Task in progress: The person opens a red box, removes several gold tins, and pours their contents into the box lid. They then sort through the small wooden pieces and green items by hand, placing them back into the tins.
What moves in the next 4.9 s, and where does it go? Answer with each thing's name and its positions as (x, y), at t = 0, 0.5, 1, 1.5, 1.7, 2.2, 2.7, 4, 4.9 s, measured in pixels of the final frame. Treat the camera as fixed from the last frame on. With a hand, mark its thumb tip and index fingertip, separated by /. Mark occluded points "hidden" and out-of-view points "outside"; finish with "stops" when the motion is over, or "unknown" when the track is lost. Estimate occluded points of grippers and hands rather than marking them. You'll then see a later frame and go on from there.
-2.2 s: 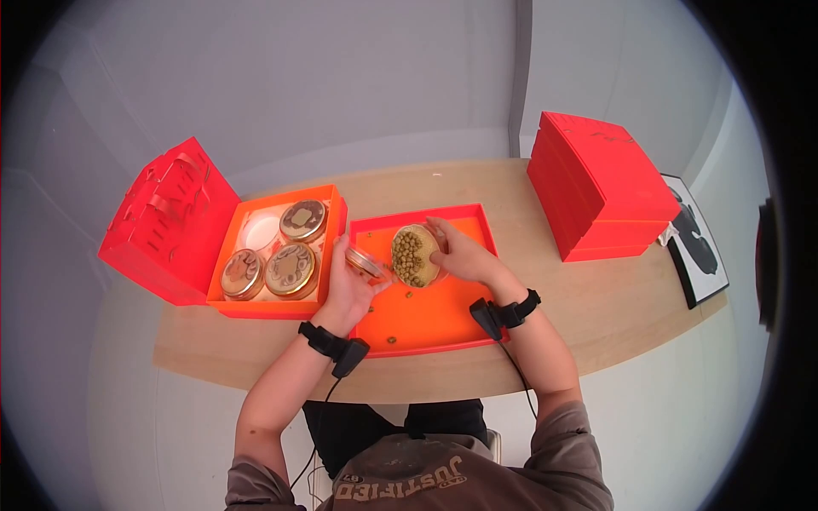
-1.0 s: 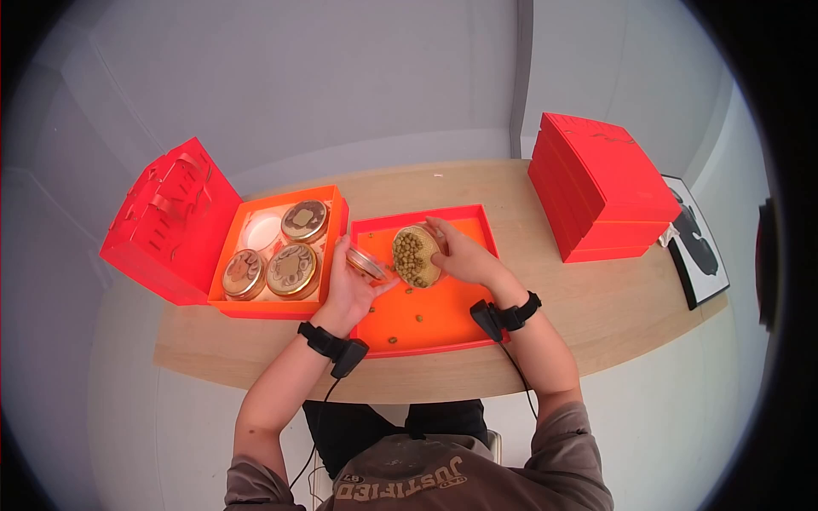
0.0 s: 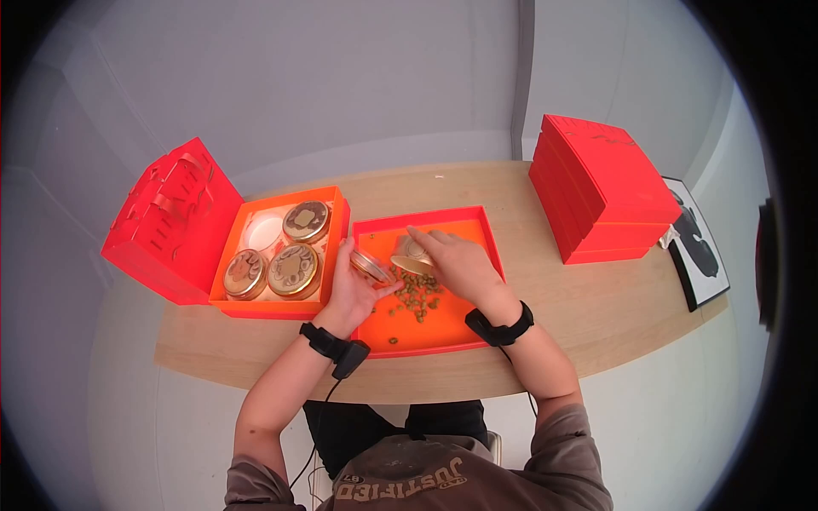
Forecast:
round gold tin base: (415, 257) (412, 245) (416, 264) (418, 267) (419, 268) (420, 266) (416, 267) (384, 264) (235, 350)
clear tin lid with gold rim: (371, 267) (354, 244) (404, 262) (408, 265) (407, 265) (407, 263) (406, 262) (385, 262) (237, 347)
bunch of small green pellets: (417, 294) (407, 308) stops
left hand: (348, 237)/(369, 246) (379, 245)/(347, 215) (420, 298)/(405, 218) (418, 302)/(406, 226) (420, 302)/(406, 225) (419, 301)/(406, 224) (419, 299)/(403, 221) (367, 244)/(383, 242) (229, 341)/(232, 336)
right hand: (432, 263)/(414, 227) (430, 237)/(433, 213) (415, 231)/(390, 244) (421, 229)/(388, 245) (420, 231)/(389, 246) (421, 230)/(390, 244) (404, 245)/(401, 243) (408, 230)/(397, 226) (408, 237)/(405, 223)

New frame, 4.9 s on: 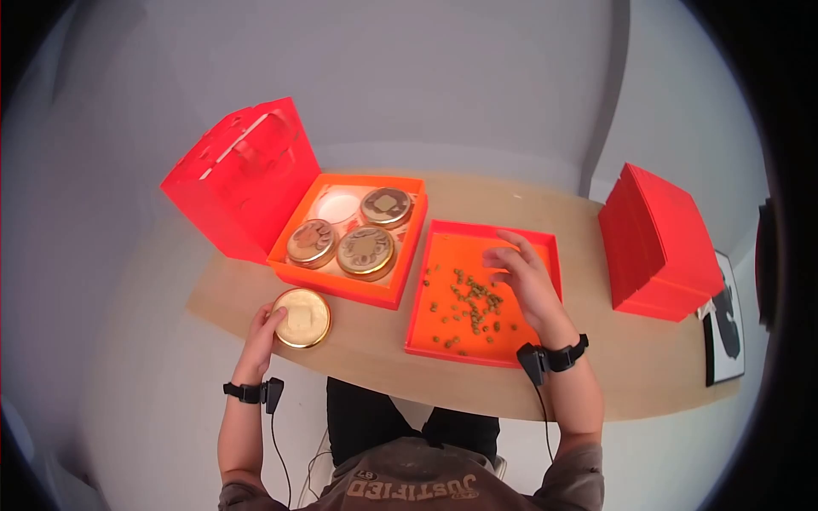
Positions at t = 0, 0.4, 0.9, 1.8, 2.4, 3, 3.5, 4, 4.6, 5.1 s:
round gold tin base: (303, 319) (288, 316) (282, 308) stops
clear tin lid with gold rim: (302, 317) (286, 311) (280, 305) stops
round gold tin base: (386, 210) (386, 210) (386, 210) (386, 210) (394, 202) (397, 191) (497, 263) (501, 262) (496, 264) (502, 282)
clear tin lid with gold rim: (386, 204) (386, 204) (386, 204) (386, 204) (394, 196) (391, 180) (490, 253) (497, 252) (474, 216) (426, 284)
bunch of dark brown chips: hidden hidden hidden hidden hidden hidden hidden hidden (502, 259) (497, 283)
left hand: (281, 307)/(284, 303) (269, 303)/(274, 303) (268, 298)/(252, 288) (400, 228)/(386, 184) (402, 223)/(389, 182) (401, 204)/(387, 159) (475, 290)/(498, 223) (492, 289)/(504, 225) (494, 245)/(471, 182) (396, 259)/(444, 263)

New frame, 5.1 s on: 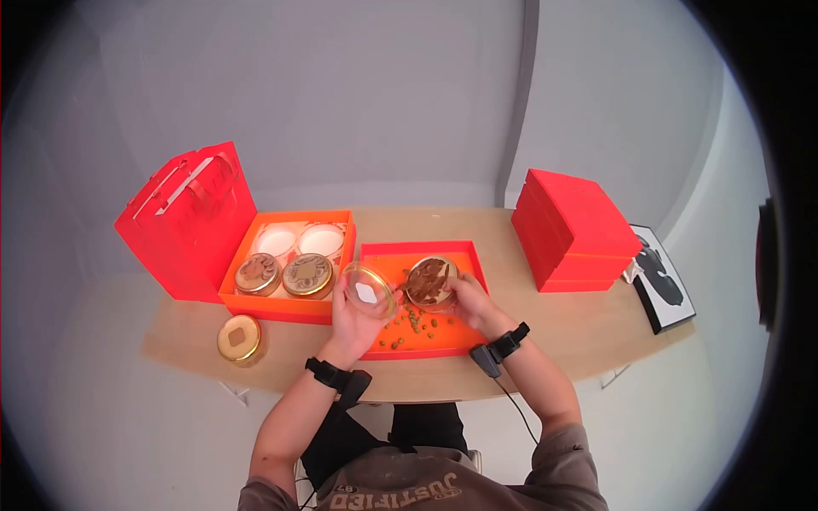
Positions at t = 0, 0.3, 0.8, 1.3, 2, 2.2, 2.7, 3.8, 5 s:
round gold tin base: (432, 284) (435, 279) (431, 278) (424, 297) (324, 366) stops
clear tin lid with gold rim: (368, 293) (371, 299) (372, 299) (353, 302) (301, 379) (303, 374) (316, 357) (320, 356) (323, 358)
bunch of dark brown chips: (428, 281) (427, 284) (401, 299) stops
left hand: (339, 274)/(379, 274) (342, 283)/(381, 284) (345, 284)/(382, 285) (334, 298)/(349, 275) (320, 412)/(302, 349) (321, 404)/(305, 343) (326, 388)/(322, 329) (332, 383)/(327, 328) (337, 379)/(331, 329)
right hand: (442, 285)/(433, 276) (442, 283)/(452, 262) (440, 305)/(445, 263) (436, 309)/(440, 285) (337, 365)/(339, 359) (338, 363)/(341, 360) (344, 359)/(340, 361) (349, 355)/(338, 354) (350, 354)/(338, 354)

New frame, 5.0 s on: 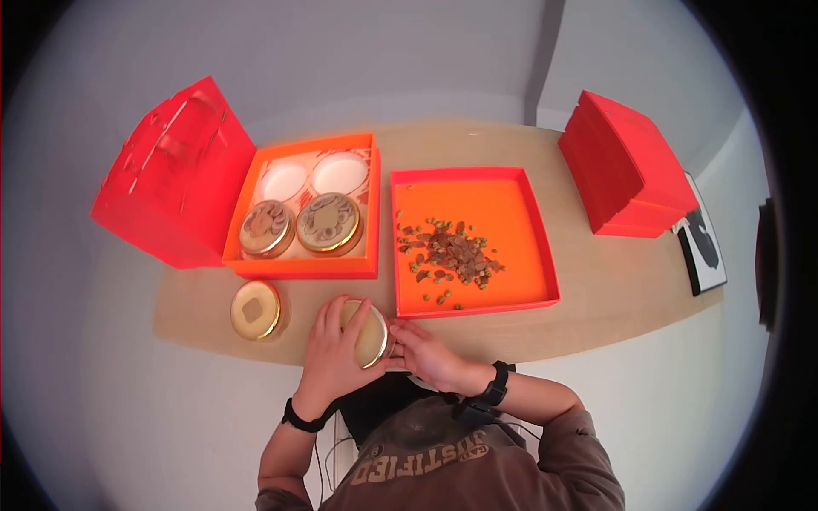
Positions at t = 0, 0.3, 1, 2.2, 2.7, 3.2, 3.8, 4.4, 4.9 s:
round gold tin base: (368, 336) (342, 332) (339, 319) (324, 331) stops
clear tin lid with gold rim: (362, 333) (334, 328) (335, 318) (320, 328) stops
round gold tin base: (267, 231) (267, 231) (267, 231) (272, 233) (272, 233) (272, 220) (439, 204) (499, 222) (500, 221)
clear tin lid with gold rim: (265, 226) (265, 226) (265, 226) (269, 226) (269, 226) (265, 215) (426, 196) (496, 211) (500, 212)
left hand: (381, 358)/(370, 301) (356, 354)/(342, 301) (358, 339)/(338, 291) (284, 254)/(272, 206) (288, 256)/(273, 200) (279, 247)/(264, 188) (449, 250)/(443, 156) (518, 255)/(502, 181) (522, 250)/(511, 184)
right hand: (394, 325)/(377, 321) (404, 354)/(390, 344) (505, 315)/(508, 304) (570, 176)/(561, 174) (542, 207)/(540, 200) (536, 220)/(533, 204) (534, 206)/(514, 194) (529, 199)/(485, 199) (531, 200)/(491, 197)

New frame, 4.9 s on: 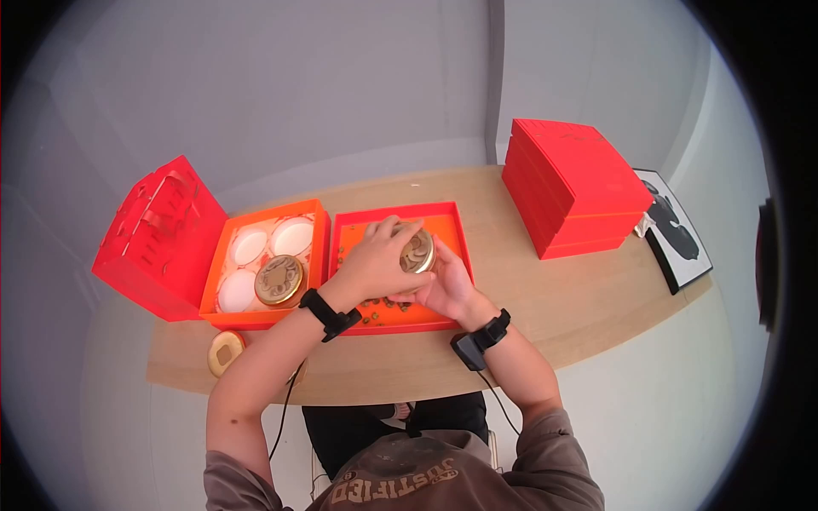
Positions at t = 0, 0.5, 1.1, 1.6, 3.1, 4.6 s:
clear tin lid with gold rim: (413, 250) (421, 250) (424, 249) (424, 251) (424, 253) (346, 234)
left hand: (426, 280)/(414, 224) (432, 283)/(430, 223) (437, 281)/(433, 223) (430, 287)/(439, 227) (440, 278)/(435, 228) (359, 226)/(344, 213)
right hand: (435, 235)/(399, 238) (449, 233)/(404, 231) stops

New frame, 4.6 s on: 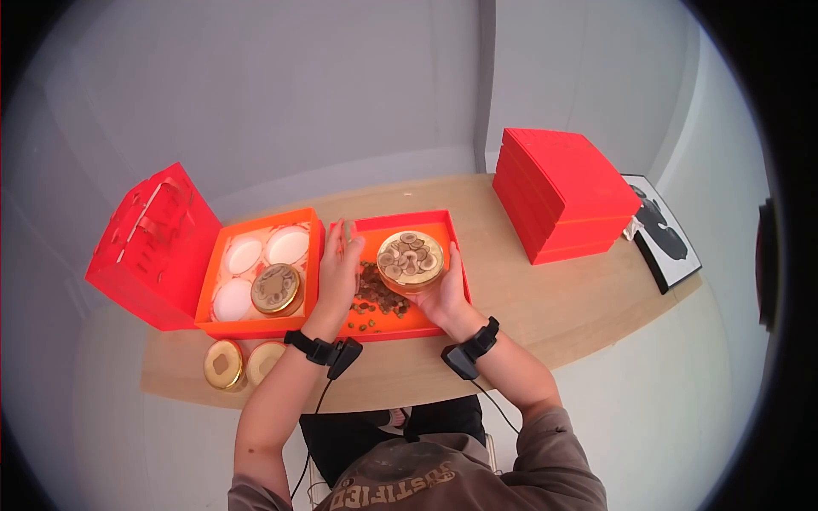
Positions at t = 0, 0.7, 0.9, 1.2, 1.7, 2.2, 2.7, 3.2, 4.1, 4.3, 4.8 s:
round gold tin base: (412, 262) (412, 255) (411, 256) (409, 240) (405, 246) (398, 249) (409, 244) (405, 270) (396, 295) (391, 297) (379, 304)
clear tin lid with gold rim: (345, 243) (334, 291) (336, 294) (340, 297) (355, 292) (385, 310) (382, 304) (370, 274) (386, 293) (382, 293) (373, 302)
bunch of round woody slices: (409, 258) (347, 294) (346, 304) (345, 308) (345, 308) (345, 308) (345, 308) hidden hidden hidden hidden
left hand: (358, 234)/(342, 221) (310, 270)/(336, 267) (312, 273)/(338, 270) (319, 276)/(341, 270) (362, 297)/(358, 263) (397, 336)/(405, 290) (398, 328)/(399, 281) (397, 298)/(380, 239) (406, 319)/(401, 264) (402, 320)/(396, 265) (398, 329)/(386, 273)
right hand: (446, 244)/(406, 243) (411, 253)/(420, 236) (413, 256)/(421, 235) (417, 260)/(418, 227) (417, 262)/(414, 228) (411, 266)/(410, 228) (421, 262)/(422, 224) (424, 258)/(415, 252) (411, 267)/(381, 269) (408, 270)/(384, 268) (382, 300)/(382, 276)

